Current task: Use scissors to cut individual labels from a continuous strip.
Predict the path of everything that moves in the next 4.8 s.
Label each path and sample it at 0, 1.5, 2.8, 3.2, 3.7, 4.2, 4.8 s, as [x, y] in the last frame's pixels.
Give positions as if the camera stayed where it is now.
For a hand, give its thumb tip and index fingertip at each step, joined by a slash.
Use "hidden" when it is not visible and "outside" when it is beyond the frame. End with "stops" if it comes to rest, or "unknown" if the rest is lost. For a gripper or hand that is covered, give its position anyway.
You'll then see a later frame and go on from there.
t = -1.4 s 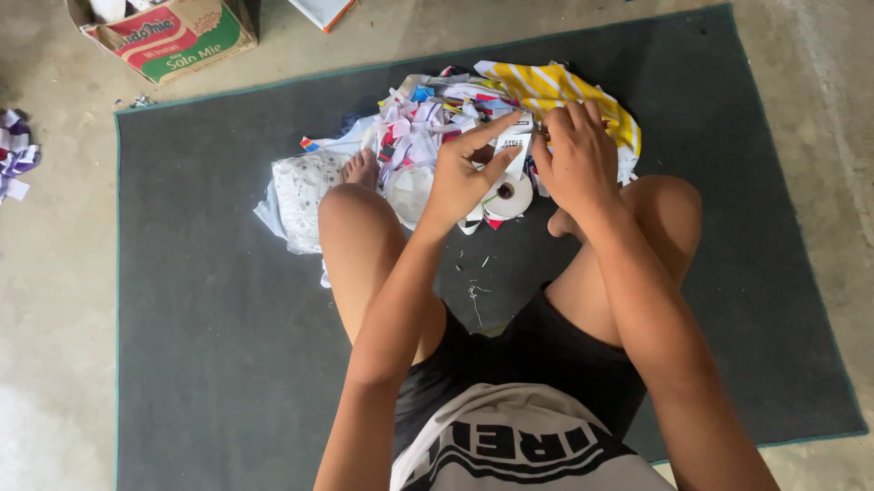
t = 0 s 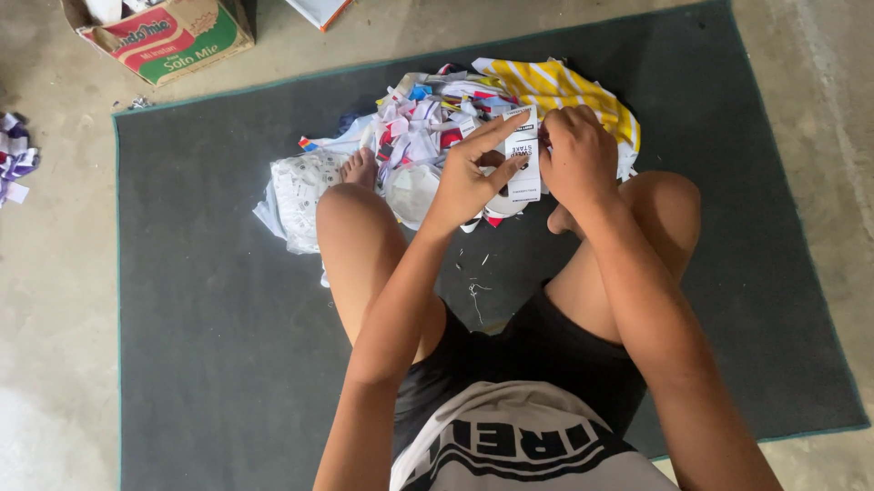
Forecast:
small red-handled thread scissors: [542, 132] [537, 139] [534, 143] [532, 143] [532, 143] [589, 111] [575, 111]
white printed label strip: [522, 153] [524, 159] [523, 160] [523, 158] [521, 134] [519, 127] [519, 138]
cut white label: hidden hidden hidden hidden [520, 180] [516, 183] [452, 161]
left hand: [522, 157]/[526, 112] [525, 160]/[527, 115] [526, 168]/[525, 113] [524, 165]/[527, 114] [523, 164]/[528, 116] [523, 164]/[528, 117] [460, 169]/[449, 141]
right hand: [543, 138]/[549, 134] [549, 141]/[546, 132] [545, 139]/[544, 134] [546, 141]/[541, 133] [548, 139]/[541, 132] [561, 114]/[562, 116] [541, 119]/[550, 120]

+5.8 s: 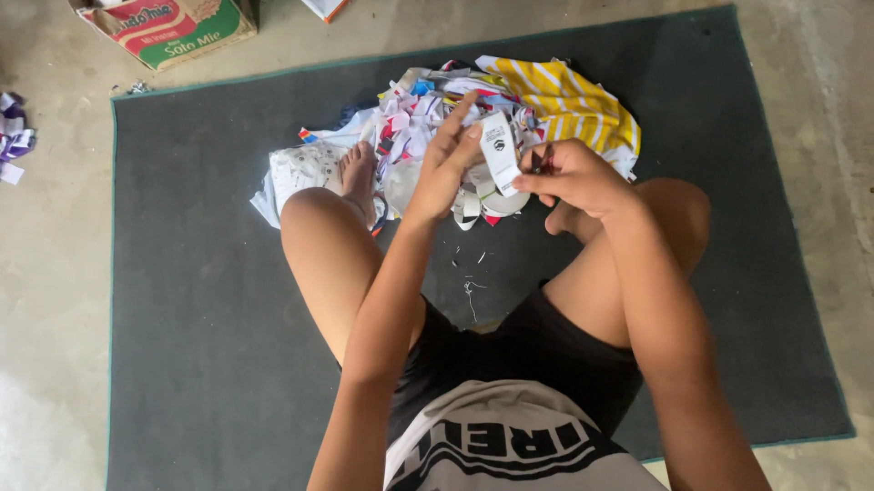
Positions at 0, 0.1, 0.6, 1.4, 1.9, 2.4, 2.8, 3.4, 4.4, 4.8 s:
small red-handled thread scissors: [538, 161] [536, 162] [551, 133] [534, 109] [523, 136] [521, 138] stops
white printed label strip: [500, 153] [488, 146] [468, 149] [480, 144] [496, 155] [496, 159] stops
left hand: [476, 128]/[471, 92] [476, 122]/[459, 74] [471, 113]/[459, 70] [491, 155]/[476, 93] [505, 165]/[498, 104] [505, 169]/[503, 108] stops
right hand: [517, 183]/[527, 181] [513, 185]/[526, 188] [531, 142]/[537, 136] [523, 125]/[542, 106] [523, 130]/[533, 139] [525, 136]/[527, 140] stops

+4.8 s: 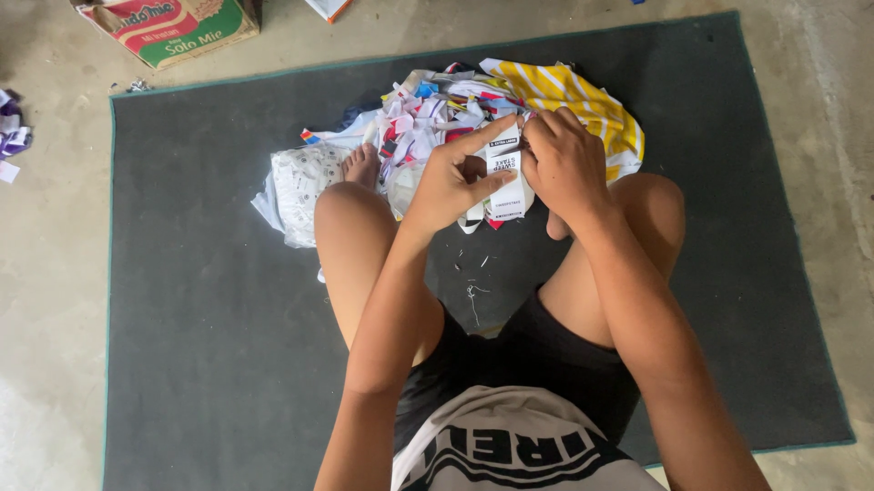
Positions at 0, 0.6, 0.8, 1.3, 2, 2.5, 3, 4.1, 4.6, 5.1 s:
small red-handled thread scissors: [522, 146] [520, 147] [517, 148] [548, 125] [585, 112] [565, 126] [531, 165] [533, 141] [515, 154] [513, 155]
white printed label strip: [504, 168] [503, 164] [502, 141] [508, 140] [522, 140] [514, 138] [475, 160] [493, 167] stops
cut white label: hidden hidden [505, 186] [509, 185] [428, 175] hidden hidden hidden hidden hidden
left hand: [511, 177]/[513, 115] [512, 176]/[512, 116] [511, 175]/[511, 112] [520, 175]/[520, 110] [433, 178]/[426, 169] [473, 129]/[493, 124] [466, 158]/[461, 122] [495, 174]/[497, 122] stops
right hand: [529, 141]/[533, 145] [529, 140]/[530, 148] [525, 143]/[530, 148] [519, 138]/[527, 148] [541, 120]/[551, 122] [525, 137]/[532, 139] [510, 186]/[511, 172] [523, 137]/[542, 137] [517, 152]/[524, 151] [518, 151]/[524, 151]

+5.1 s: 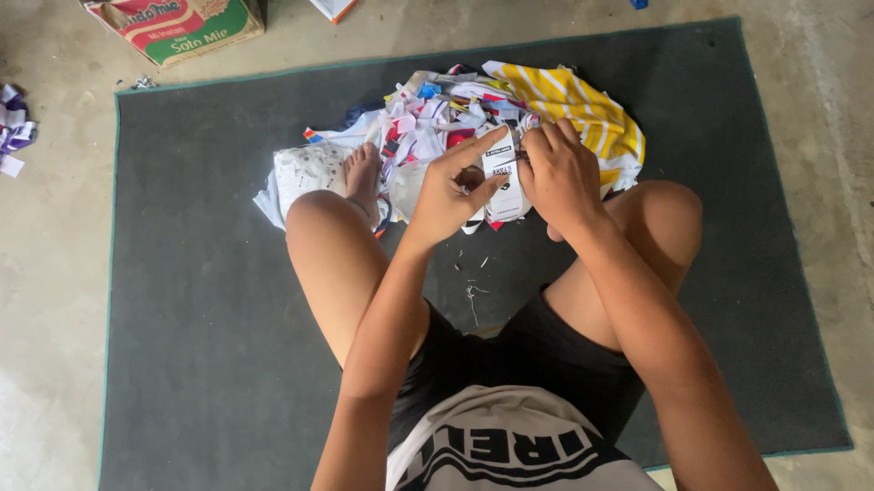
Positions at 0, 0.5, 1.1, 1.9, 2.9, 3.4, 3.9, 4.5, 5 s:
small red-handled thread scissors: [518, 157] [517, 155] [517, 155] [516, 156] [552, 139] [570, 128] [567, 134] [544, 154] [528, 174]
white printed label strip: [501, 172] [502, 168] [501, 167] [499, 149] [507, 151] [521, 144] [522, 147] [507, 159] [476, 147]
cut white label: hidden hidden hidden [505, 192] [508, 192] [475, 168] hidden hidden hidden
left hand: [502, 179]/[504, 129] [503, 178]/[505, 127] [502, 178]/[505, 128] [503, 179]/[505, 130] [511, 182]/[515, 132] [479, 178]/[471, 127] [427, 179]/[427, 179] [475, 133]/[484, 117] [481, 155]/[449, 101]
right hand: [523, 153]/[528, 154] [525, 151]/[530, 153] [527, 149]/[529, 153] [525, 149]/[525, 151] [515, 154]/[520, 159] [531, 140]/[536, 142] [531, 143]/[538, 145] [514, 170]/[523, 165] [501, 191]/[506, 191]

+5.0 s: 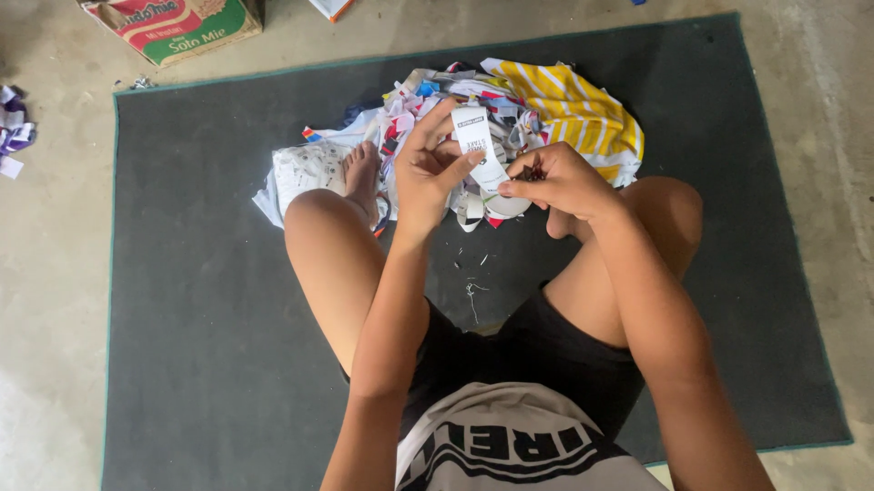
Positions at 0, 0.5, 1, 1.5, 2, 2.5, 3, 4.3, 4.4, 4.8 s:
small red-handled thread scissors: [530, 173] [538, 141] [525, 150] [529, 149] [529, 148] [534, 140] [535, 149] [551, 140] [549, 142] [545, 146]
white printed label strip: [478, 147] [489, 157] [509, 170] [509, 170] [507, 169] [492, 174] stops
left hand: [483, 155]/[451, 101] [491, 165]/[481, 128] [509, 176]/[506, 134] [508, 173]/[505, 130] [506, 175]/[501, 131] [491, 179]/[483, 134] [495, 170]/[484, 130] [490, 162]/[489, 119] [486, 163]/[487, 122] [492, 174]/[495, 131]
right hand: [504, 191]/[508, 191] [531, 151]/[548, 140] [529, 153]/[535, 149] [531, 150]/[537, 151] [531, 151]/[537, 150] [532, 151]/[547, 134] [537, 158]/[546, 161] [543, 157]/[557, 156] [541, 156]/[554, 152] [542, 151]/[558, 146]

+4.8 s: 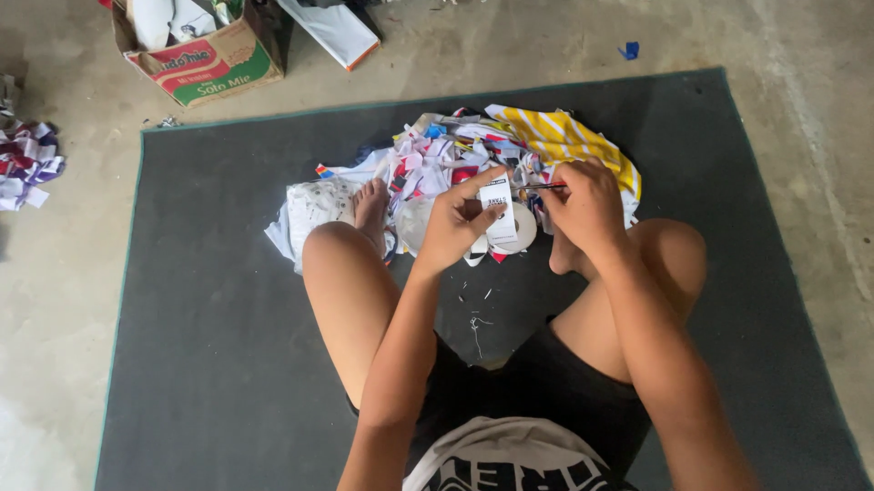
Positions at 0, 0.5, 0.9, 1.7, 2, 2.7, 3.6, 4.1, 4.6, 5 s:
small red-handled thread scissors: [546, 187] [532, 194] [531, 196] [525, 198] [524, 198] [524, 195] [522, 196] [535, 184] [547, 167] [574, 147]
white printed label strip: [497, 207] [503, 217] [504, 221] [504, 220] [503, 220] [502, 218] [504, 202] [494, 189] [509, 196] [516, 182]
cut white label: hidden hidden hidden hidden hidden hidden [506, 235] [495, 231] [509, 236] [455, 201]
left hand: [496, 211]/[499, 172] [504, 216]/[507, 176] [505, 217]/[508, 177] [506, 215]/[508, 175] [507, 215]/[509, 173] [505, 218]/[506, 176] [507, 217]/[510, 178] [500, 211]/[501, 166] [516, 220]/[518, 175] [455, 208]/[447, 190]
right hand: [543, 191]/[558, 187] [532, 194]/[540, 195] [531, 197]/[537, 196] [532, 195]/[537, 196] [533, 195]/[537, 195] [530, 197]/[537, 196] [530, 200]/[538, 198] [536, 190]/[550, 190] [513, 179]/[537, 211] [536, 160]/[539, 166]

